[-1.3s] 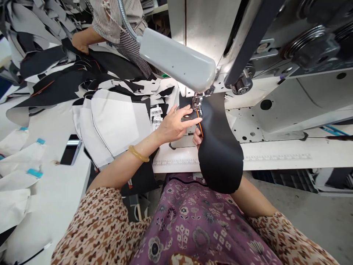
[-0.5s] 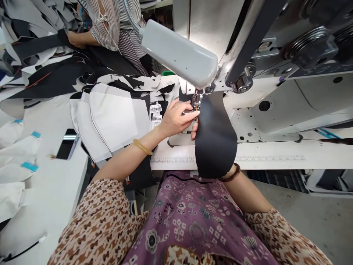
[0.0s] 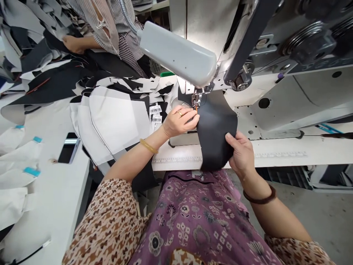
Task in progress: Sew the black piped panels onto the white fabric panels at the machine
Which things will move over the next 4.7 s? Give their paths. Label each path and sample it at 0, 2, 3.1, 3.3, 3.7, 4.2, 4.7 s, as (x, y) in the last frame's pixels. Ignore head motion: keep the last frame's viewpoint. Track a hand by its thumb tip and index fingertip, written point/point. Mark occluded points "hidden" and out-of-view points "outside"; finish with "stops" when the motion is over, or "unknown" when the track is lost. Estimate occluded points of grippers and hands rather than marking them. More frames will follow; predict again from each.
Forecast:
black curved panel with orange piping: (216, 130) (222, 106) stops
white and black piped panel with barcode tag: (114, 122) (107, 134) (181, 186) (173, 192) (160, 223) (180, 218) (185, 186)
left hand: (195, 120)/(198, 119) (122, 145)/(113, 142) (157, 151)/(151, 144) (160, 149)/(153, 145) (165, 163)/(161, 141) (168, 145)/(173, 145) (171, 116)/(175, 121)
right hand: (227, 135)/(224, 130) (226, 142)/(228, 139) unknown

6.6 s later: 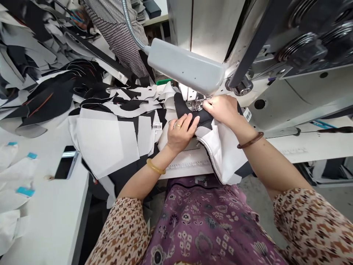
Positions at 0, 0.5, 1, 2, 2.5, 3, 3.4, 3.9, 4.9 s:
white and black piped panel with barcode tag: (227, 146) (227, 146) (226, 144) (254, 126) (247, 117) (252, 116) (252, 115) (257, 113) (243, 124)
left hand: (194, 126)/(199, 119) (193, 127)/(200, 120) (194, 127)/(201, 119) (193, 129)/(200, 126) (199, 124)/(197, 126) (195, 126)/(200, 124) (198, 124)/(198, 120) (196, 124)/(198, 125) (199, 124)/(194, 128)
right hand: (206, 101)/(207, 108) (206, 101)/(206, 106) (205, 99)/(208, 104) (224, 141)/(218, 146) unknown

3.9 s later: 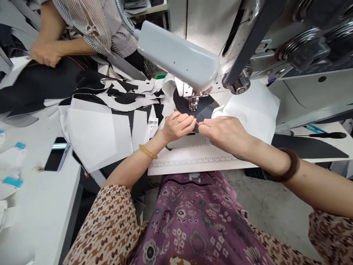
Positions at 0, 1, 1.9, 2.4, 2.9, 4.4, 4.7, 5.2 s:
white and black piped panel with barcode tag: (253, 113) (239, 124) (274, 152) (266, 138) (270, 137) (257, 150) (230, 156) (289, 149)
right hand: (213, 129)/(210, 135) (205, 130)/(207, 135) (216, 145)/(221, 141) (211, 133)/(209, 141) (218, 132)/(213, 138) (209, 137)/(209, 138) (211, 145)/(211, 141) (224, 140)/(222, 137)

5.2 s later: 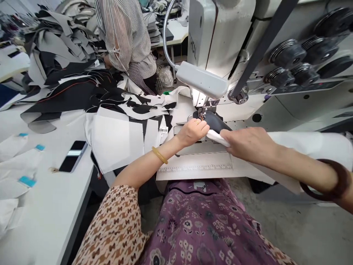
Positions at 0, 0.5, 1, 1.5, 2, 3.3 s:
white and black piped panel with barcode tag: (287, 149) (270, 149) (272, 141) (273, 141) (261, 135) (246, 155)
left hand: (205, 124)/(202, 131) (204, 123)/(201, 127) (206, 130)/(204, 127) (203, 130)/(207, 128) (206, 122)/(200, 123) (194, 127)/(200, 125)

